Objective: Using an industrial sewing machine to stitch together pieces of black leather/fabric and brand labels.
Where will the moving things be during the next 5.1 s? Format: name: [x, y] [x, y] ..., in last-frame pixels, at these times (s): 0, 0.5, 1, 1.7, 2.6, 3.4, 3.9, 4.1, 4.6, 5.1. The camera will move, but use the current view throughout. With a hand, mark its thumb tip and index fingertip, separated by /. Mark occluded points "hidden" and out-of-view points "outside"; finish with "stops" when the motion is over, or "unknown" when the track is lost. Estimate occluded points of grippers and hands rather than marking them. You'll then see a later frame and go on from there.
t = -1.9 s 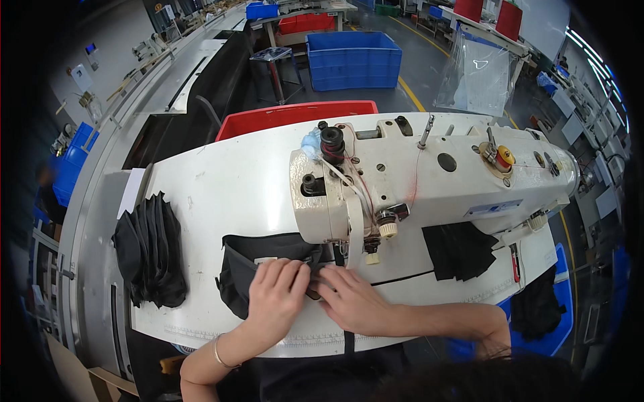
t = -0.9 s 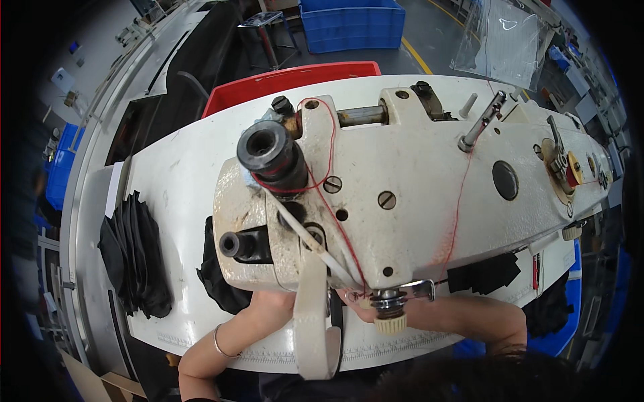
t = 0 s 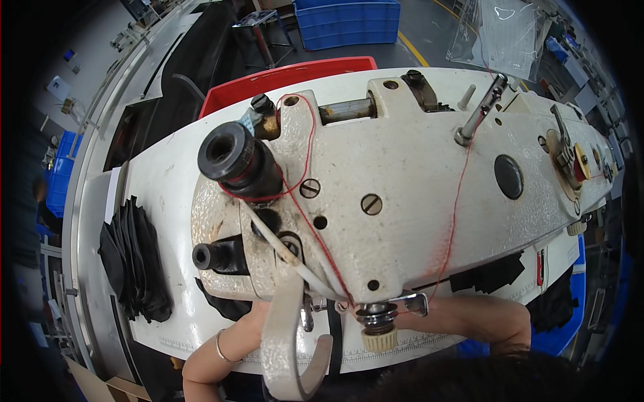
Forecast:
black fabric pouch with brand label: [226, 299] [234, 295] [235, 295] [229, 272] [224, 270] [234, 264] [241, 269] [240, 270] [226, 283] [238, 303]
black binding strip: [336, 332] [335, 316] [334, 323] [332, 334] [333, 333] [331, 327] [324, 330] [325, 325] [319, 362] [326, 346]
left hand: [299, 283]/[308, 271] [317, 310]/[318, 284] [315, 307]/[322, 289] [309, 289]/[319, 275] [316, 289]/[328, 270] [315, 291]/[321, 268] [309, 284]/[307, 273] [313, 288]/[317, 274] [294, 296]/[308, 278] [313, 313]/[323, 297]
right hand: [359, 310]/[366, 308] [352, 302]/[353, 299] [354, 309]/[347, 299] [349, 304]/[344, 296] [355, 306]/[342, 298] [365, 291]/[363, 286] [348, 303]/[334, 293] [347, 301]/[339, 288] [356, 297]/[339, 286] [354, 318]/[348, 308]

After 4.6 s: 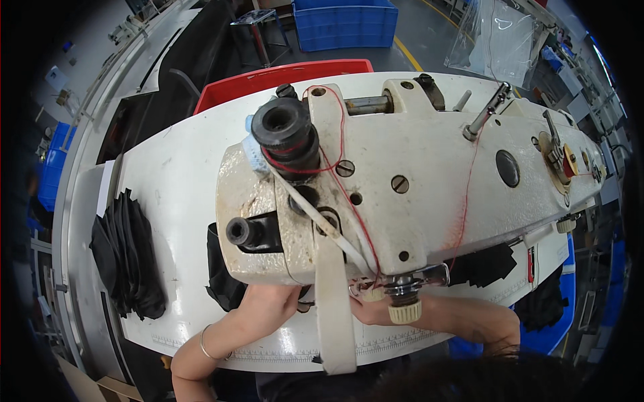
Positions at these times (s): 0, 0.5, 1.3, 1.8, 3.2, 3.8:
black fabric pouch with brand label: [223, 278] [235, 299] [277, 301] [291, 304] [270, 309] [256, 297]
black binding strip: [317, 358] [324, 343] [336, 317] [338, 314] hidden hidden
left hand: [292, 291]/[307, 273] [310, 309]/[320, 293] [308, 348]/[309, 341] [312, 366]/[323, 357] [323, 364]/[332, 352] [311, 302]/[322, 287]
right hand: [353, 293]/[337, 281] [352, 313]/[346, 303] [355, 339]/[342, 330] [357, 355]/[346, 350] [369, 364]/[356, 349] [358, 305]/[358, 300]

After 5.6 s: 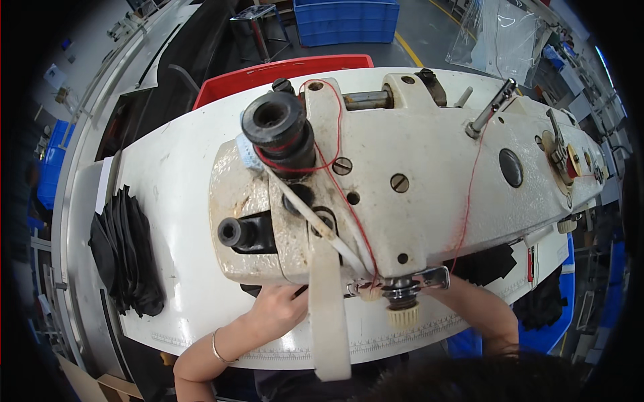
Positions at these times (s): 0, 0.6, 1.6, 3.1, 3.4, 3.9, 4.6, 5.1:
black fabric pouch with brand label: [252, 289] [233, 188] [432, 352] hidden hidden hidden hidden hidden
black fabric pouch with brand label: hidden hidden hidden [97, 264] [74, 272] [36, 151] [216, 320] [203, 335]
left hand: [306, 304]/[319, 286] [304, 268]/[313, 253] [338, 383]/[345, 372] [114, 294]/[106, 282] [109, 288]/[94, 278] [118, 266]/[125, 258] [253, 307]/[251, 293] [207, 274]/[204, 264]
right hand: [356, 280]/[358, 272] [360, 279]/[365, 278] [447, 365]/[444, 341] [307, 361]/[284, 349] [113, 282]/[97, 268] [77, 98]/[83, 100] [247, 389]/[222, 375] [260, 326]/[237, 304]

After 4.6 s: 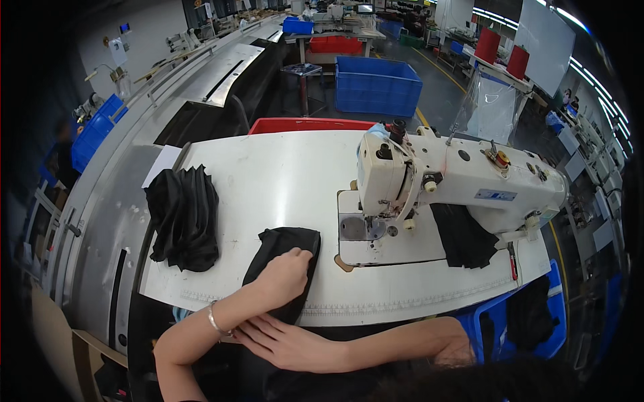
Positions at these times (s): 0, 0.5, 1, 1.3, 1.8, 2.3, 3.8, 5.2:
black fabric pouch with brand label: [284, 263] [272, 271] [337, 257] [324, 250] [338, 251] [341, 239] stops
black binding strip: hidden hidden hidden hidden hidden hidden [418, 319] [356, 337]
left hand: [302, 275]/[304, 263] [287, 228]/[291, 217] [347, 222]/[357, 205] [336, 224]/[344, 209] [303, 219]/[309, 208] [333, 271]/[342, 264] [397, 266]/[408, 284] [230, 313]/[232, 308]
right hand: [274, 354]/[255, 334] [300, 296]/[286, 275] [366, 299]/[354, 282] [366, 292]/[356, 276] [373, 289]/[362, 268] [442, 204]/[439, 193] [436, 328]/[427, 312] [465, 316]/[455, 318]

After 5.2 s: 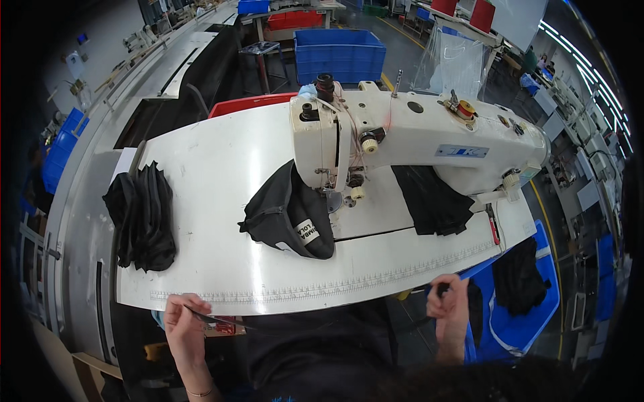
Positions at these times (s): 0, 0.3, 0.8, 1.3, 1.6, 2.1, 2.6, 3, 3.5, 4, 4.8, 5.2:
black fabric pouch with brand label: [289, 216] [289, 216] [275, 198] [244, 207] [236, 208] [234, 211] [231, 212] [235, 210] [235, 212] [247, 219] [238, 207] [253, 202]
black binding strip: [317, 324] [334, 324] [344, 265] [342, 282] hidden hidden hidden hidden hidden [330, 275] [330, 284] [333, 283]
left hand: [189, 310]/[191, 304] [321, 323]/[328, 319] [302, 242]/[303, 224] [307, 251]/[317, 232] [296, 255]/[307, 234] [295, 259]/[310, 240] [298, 263]/[301, 254] [297, 257]/[311, 241] [301, 251]/[316, 233] [310, 256]/[321, 240] [307, 243]/[320, 227] [305, 249]/[312, 229]
right hand: [442, 290]/[432, 293] [333, 343]/[326, 324] [352, 265]/[339, 250] [351, 247]/[349, 241] [351, 254]/[351, 251] [339, 265]/[338, 260] [339, 267]/[336, 262] [337, 265]/[339, 259] [338, 263]/[341, 259] [340, 257]/[337, 250] [331, 263]/[326, 254] [350, 246]/[345, 240]

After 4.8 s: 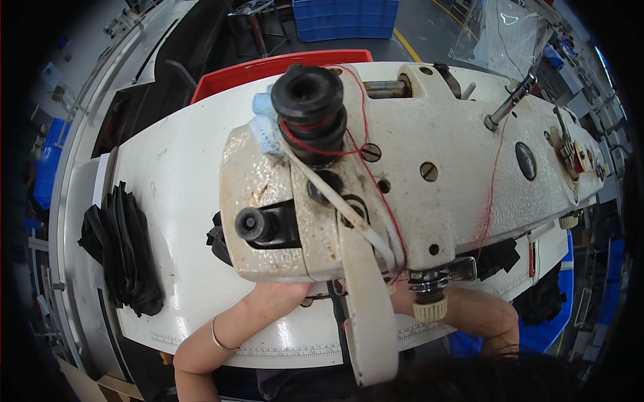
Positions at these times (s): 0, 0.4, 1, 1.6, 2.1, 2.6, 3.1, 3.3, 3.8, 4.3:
black fabric pouch with brand label: [219, 244] [235, 242] [241, 258] [228, 270] [245, 288] [251, 299] [229, 269] [225, 236] [286, 297] [280, 292]
black binding strip: [340, 322] [343, 326] [343, 328] [351, 344] [348, 342] [348, 339] [348, 335] [347, 334] [345, 315] [343, 304]
left hand: [312, 276]/[327, 257] [308, 295]/[316, 272] [309, 291]/[311, 277] [296, 293]/[301, 274] [294, 305]/[321, 288] [304, 305]/[311, 293] [300, 284]/[314, 267] [288, 262]/[294, 248] [319, 364]/[325, 354] [256, 330]/[261, 318]
right hand: [341, 296]/[335, 282] [365, 278]/[358, 273] [354, 294]/[342, 281] [358, 295]/[351, 287] [361, 311]/[350, 296] [357, 320]/[350, 303] [353, 287]/[336, 274] [357, 296]/[337, 286] [349, 377]/[337, 348] [361, 370]/[351, 356]

